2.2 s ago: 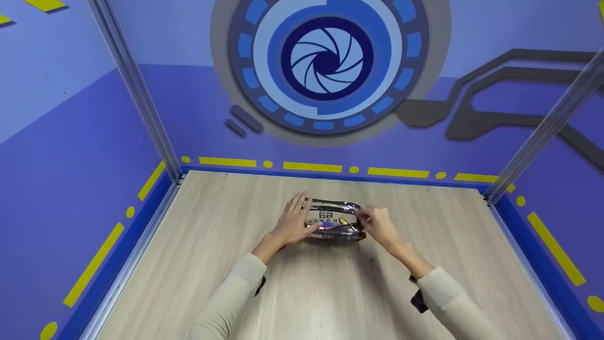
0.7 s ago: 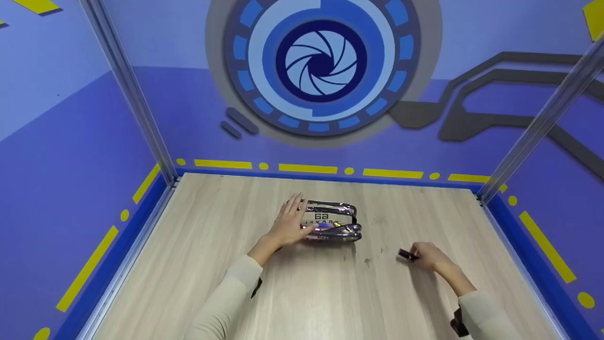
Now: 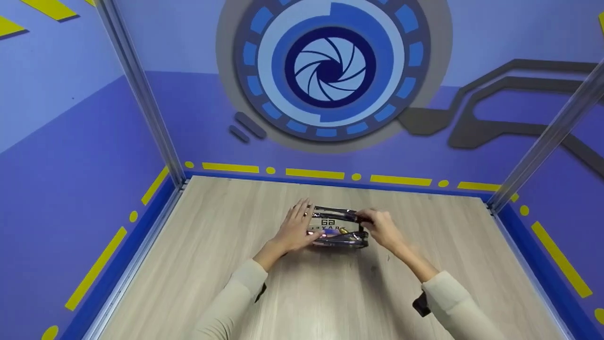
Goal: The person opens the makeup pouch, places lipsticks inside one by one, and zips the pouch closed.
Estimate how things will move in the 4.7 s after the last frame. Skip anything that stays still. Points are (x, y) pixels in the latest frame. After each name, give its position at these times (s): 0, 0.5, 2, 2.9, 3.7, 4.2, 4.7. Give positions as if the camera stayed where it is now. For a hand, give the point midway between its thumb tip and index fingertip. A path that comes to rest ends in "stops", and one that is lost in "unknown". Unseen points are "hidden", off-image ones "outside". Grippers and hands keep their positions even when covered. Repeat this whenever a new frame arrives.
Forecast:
black lipstick tube: (361, 218) (333, 227) hidden hidden hidden hidden hidden
right hand: (362, 221) (343, 231) (370, 243) (370, 236) (367, 225) (363, 215) (347, 202)

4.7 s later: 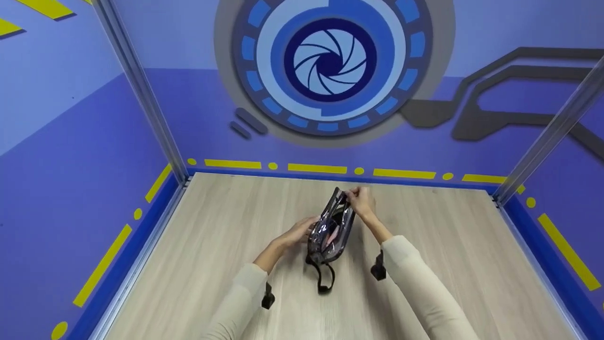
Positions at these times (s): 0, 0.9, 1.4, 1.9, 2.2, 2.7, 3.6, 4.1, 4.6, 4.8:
right hand: (350, 197) (339, 197) (336, 208) (336, 219) (334, 230) (338, 230) (339, 233) (342, 250) (339, 270) (340, 269)

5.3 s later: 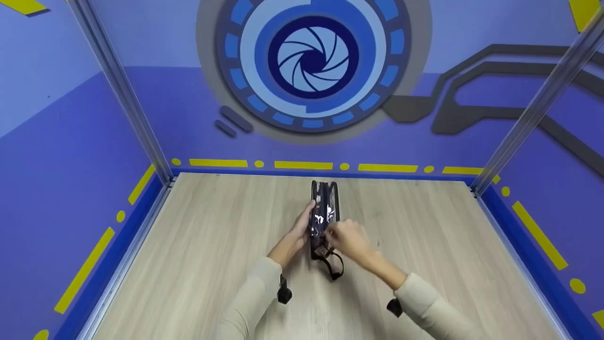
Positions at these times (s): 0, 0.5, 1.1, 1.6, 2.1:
left hand: (322, 210) (320, 212) (314, 214) (306, 205) (298, 206)
right hand: (330, 238) (346, 207) (352, 192) (348, 205) (352, 216)

